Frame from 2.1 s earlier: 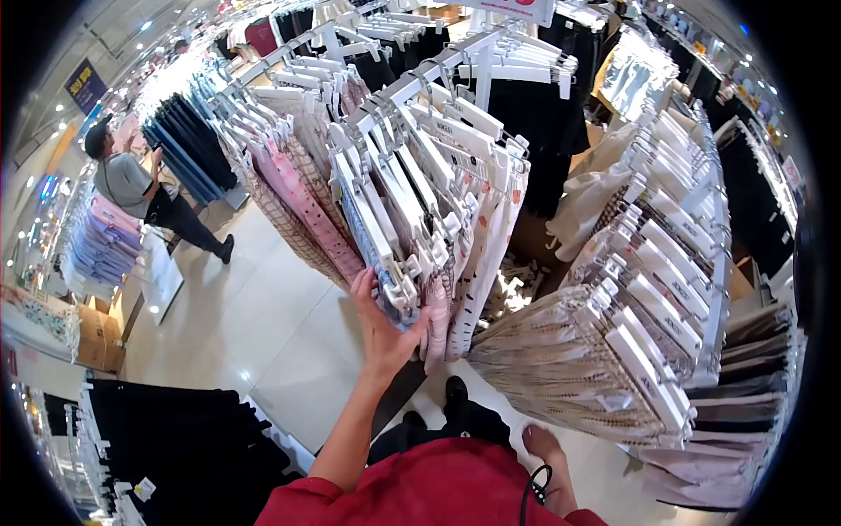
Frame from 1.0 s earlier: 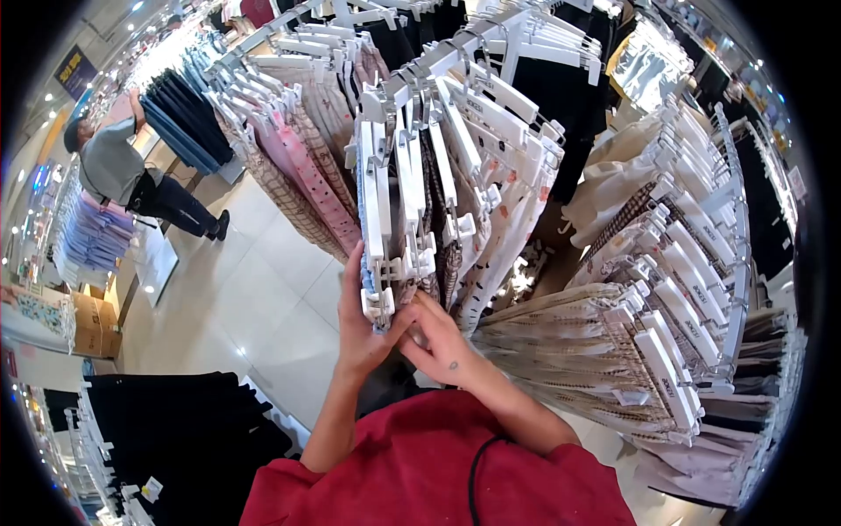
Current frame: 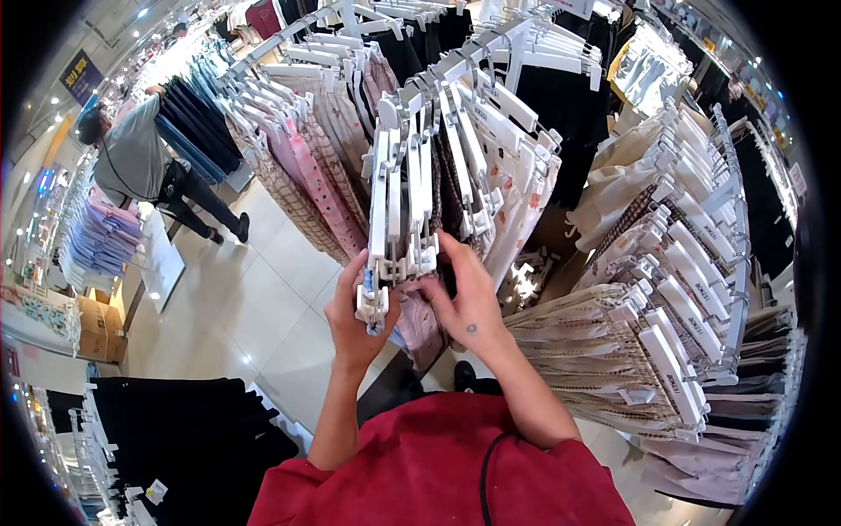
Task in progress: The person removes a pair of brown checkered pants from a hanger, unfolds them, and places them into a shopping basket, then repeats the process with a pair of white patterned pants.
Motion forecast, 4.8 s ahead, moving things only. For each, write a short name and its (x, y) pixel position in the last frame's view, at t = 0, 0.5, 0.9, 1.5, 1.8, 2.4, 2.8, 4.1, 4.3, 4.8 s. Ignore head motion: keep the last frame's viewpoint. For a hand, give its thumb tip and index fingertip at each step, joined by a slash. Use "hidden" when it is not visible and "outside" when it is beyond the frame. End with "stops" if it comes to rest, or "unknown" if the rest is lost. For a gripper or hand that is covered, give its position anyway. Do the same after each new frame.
brown checkered pants: (449, 230) (455, 249) (467, 255) (471, 249) (482, 247) (502, 258) (491, 209) (488, 321) stops
white clip hanger: (460, 168) (461, 172) (471, 162) (469, 157) (476, 155) (470, 163) (472, 158) (498, 140) (497, 141) (493, 144)
bunch of blue and pink pants on hangers: (394, 230) (391, 228) (397, 231) (407, 230) (411, 234) (420, 247) stops
left hand: (392, 291)/(363, 255) (388, 293)/(361, 259) (394, 302)/(363, 258) (410, 306)/(378, 262) (414, 322)/(378, 272) (512, 302)/(493, 272) (483, 331)/(475, 301) (489, 380)/(482, 364) (490, 376)/(486, 355) (493, 374)/(482, 358)
right hand: (436, 278)/(447, 236) (488, 250)/(496, 219) (497, 228)/(515, 199) (499, 207)/(508, 209) (512, 202)/(515, 214) (516, 201)/(521, 202) (517, 192)/(524, 195) (423, 155)/(426, 140) (423, 154)/(427, 146) (418, 161)/(420, 150)

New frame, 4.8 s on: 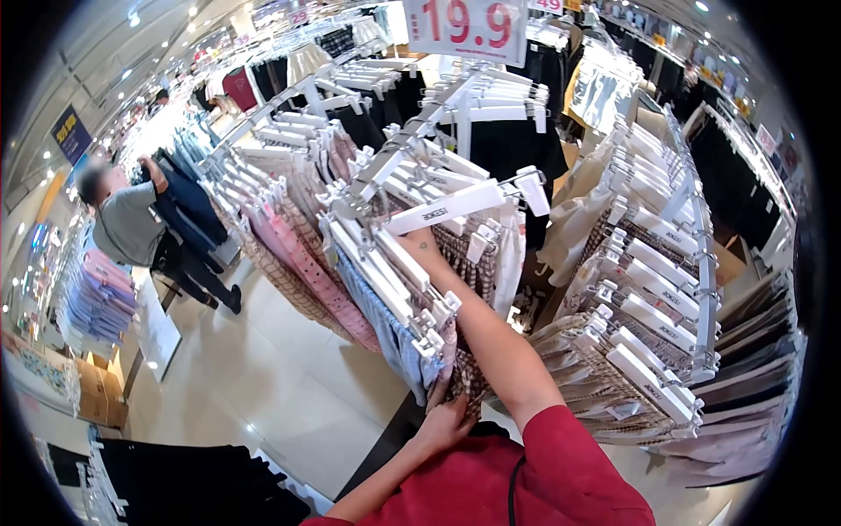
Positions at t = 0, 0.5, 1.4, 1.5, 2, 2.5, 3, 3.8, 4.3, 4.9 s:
brown checkered pants: (465, 368) (468, 373) (459, 430) (468, 435) (516, 463) (626, 470) (666, 459) (635, 505) (608, 525) (533, 431)
white clip hanger: (447, 208) (448, 191) (422, 221) (422, 221) (422, 221) hidden hidden hidden hidden hidden
left hand: (477, 416)/(465, 402) (470, 421)/(465, 409) (471, 478)/(479, 460) (465, 495)/(476, 479) (484, 418)/(497, 402) (603, 430)/(604, 409) (661, 402)/(660, 377) (661, 430)/(669, 385) (653, 506)/(688, 401) (592, 223)/(566, 146)
right hand: (381, 235)/(383, 224) (388, 220)/(395, 219) (501, 441)/(500, 437) (517, 447)/(515, 440) outside (723, 461)/(725, 452) (762, 427)/(763, 415) unknown

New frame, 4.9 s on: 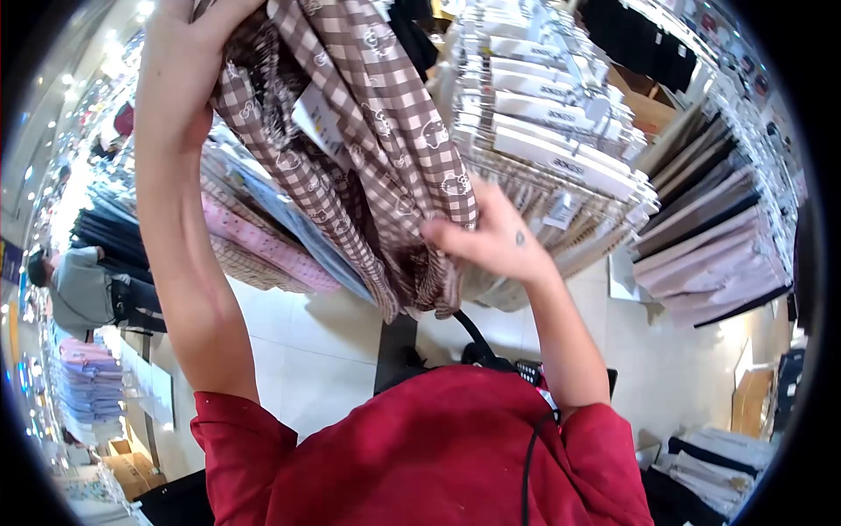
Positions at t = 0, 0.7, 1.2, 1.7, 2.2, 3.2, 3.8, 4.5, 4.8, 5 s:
brown checkered pants: (368, 164) (304, 291) (358, 309) (386, 307) (404, 307) (374, 279) (418, 293) (430, 287) (453, 256) (502, 233)
left hand: outside (77, 225)/(77, 226) (111, 269)/(105, 262) (122, 272)/(123, 275) (126, 269)/(130, 272) (217, 309)/(193, 270) (432, 216)/(420, 188) (435, 226)/(421, 224) (438, 283)/(436, 238) (424, 282)/(416, 278)
right hand: (431, 227)/(423, 202) (533, 317)/(532, 313) (569, 303)/(576, 307) (592, 296)/(597, 304) (614, 298)/(623, 309) (550, 276)/(549, 279) (419, 249)/(417, 206) (428, 305)/(435, 250) (484, 210)/(486, 180) (629, 119)/(624, 105)

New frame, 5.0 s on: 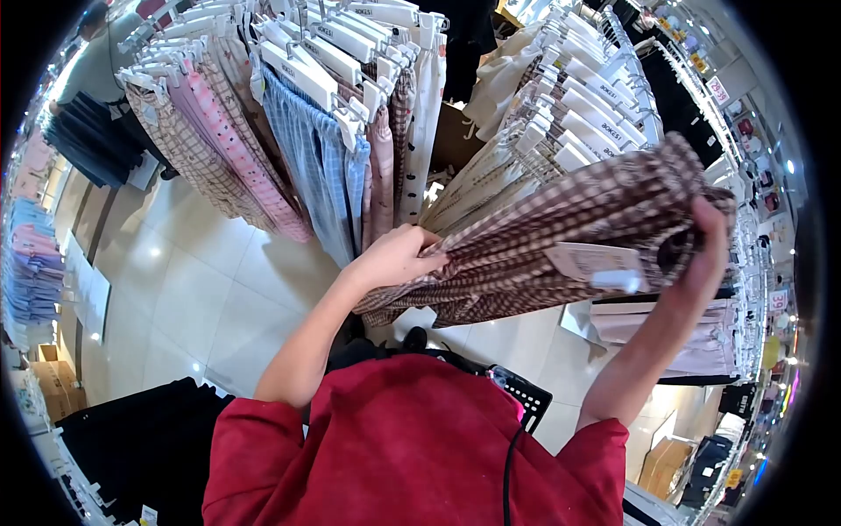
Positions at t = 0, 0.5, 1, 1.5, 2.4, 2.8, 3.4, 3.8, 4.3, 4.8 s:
brown checkered pants: (552, 243) (596, 257) (580, 269) (553, 279) (609, 276) (615, 265) (454, 256) (470, 243) (408, 204) (372, 211)
left hand: (442, 262)/(431, 254) (437, 249)/(432, 254) (412, 261)/(402, 254) (352, 253)/(343, 258) (312, 249)/(311, 246) (472, 315)/(478, 269) (455, 246)/(447, 208) (456, 229)/(481, 195) (363, 95)/(380, 69) (142, 49)/(145, 40)
right hand: (698, 200)/(695, 186) (782, 252)/(782, 223) (795, 260)/(795, 240) (793, 268)/(793, 253) (789, 285)/(785, 276) (649, 264)/(677, 261) (417, 378)/(433, 297) (474, 273)/(468, 241) (486, 333)/(473, 316) (530, 355)/(530, 355)

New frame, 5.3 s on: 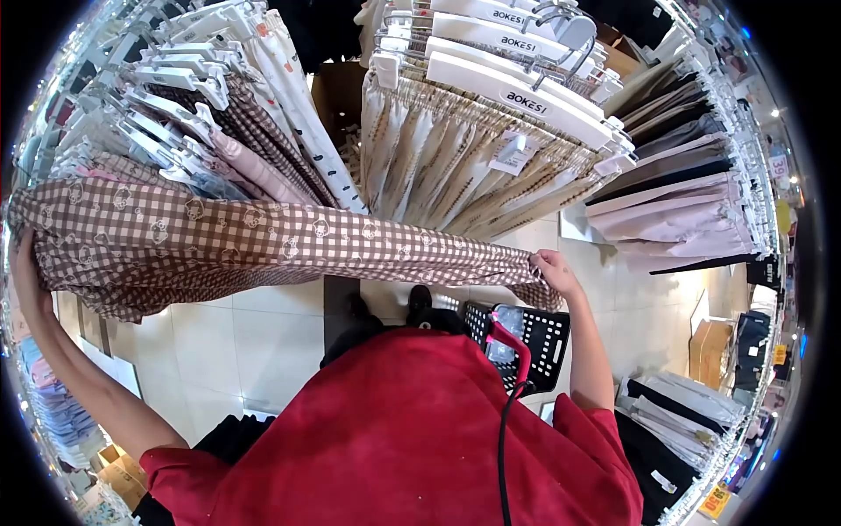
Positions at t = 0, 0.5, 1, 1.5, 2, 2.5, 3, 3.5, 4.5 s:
brown checkered pants: (256, 243) (213, 276) (287, 278) (297, 264) (312, 271) (377, 276) (369, 271) (371, 270) (490, 222)
left hand: (29, 228)/(33, 218) (69, 228)/(64, 201) (85, 243)/(74, 212) (116, 254)/(104, 210) (155, 265)/(138, 216) (277, 271)/(279, 238) (331, 262)/(325, 219) (380, 242)/(372, 211) (370, 289)/(368, 263)
right hand: (532, 258)/(533, 268) (532, 259)/(535, 260) (508, 271)/(490, 221) (512, 257)/(507, 223) (509, 236)/(508, 224) (508, 232)/(510, 224) (449, 273)/(449, 242) (382, 284)/(371, 233) (712, 131)/(681, 97)

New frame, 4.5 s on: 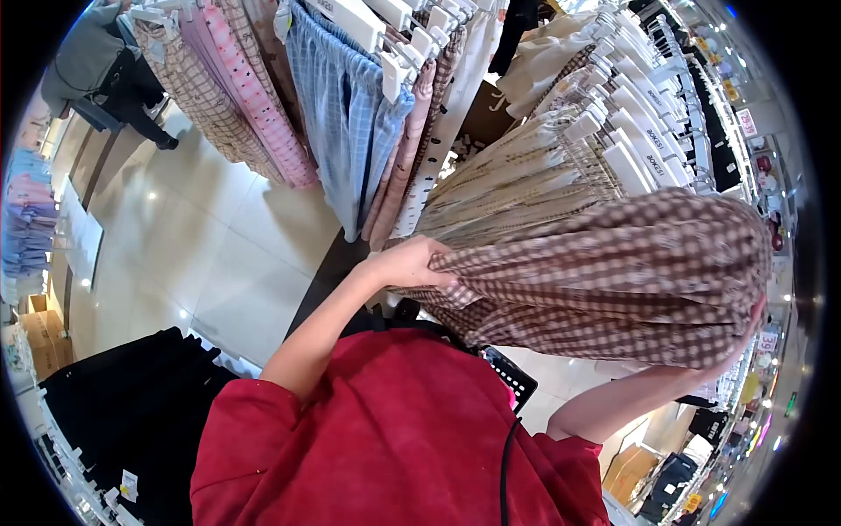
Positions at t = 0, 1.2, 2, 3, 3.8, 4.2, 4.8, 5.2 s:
brown checkered pants: (605, 283) (634, 302) (515, 296) (499, 268) (486, 255) (488, 248) (501, 247) (494, 243)
left hand: (455, 285)/(453, 260) (348, 248)/(343, 242) (492, 228)/(481, 188) (509, 285)/(517, 249) (504, 281)/(512, 235) (487, 281)/(499, 227) (496, 277)/(510, 236) (492, 285)/(509, 235)
right hand: (748, 295)/(740, 267) (743, 363)/(738, 337) (540, 319)/(559, 309) (567, 291)/(576, 272) (518, 328)/(539, 288) (547, 312)/(557, 285) (565, 310)/(567, 290) (567, 310)/(567, 289)

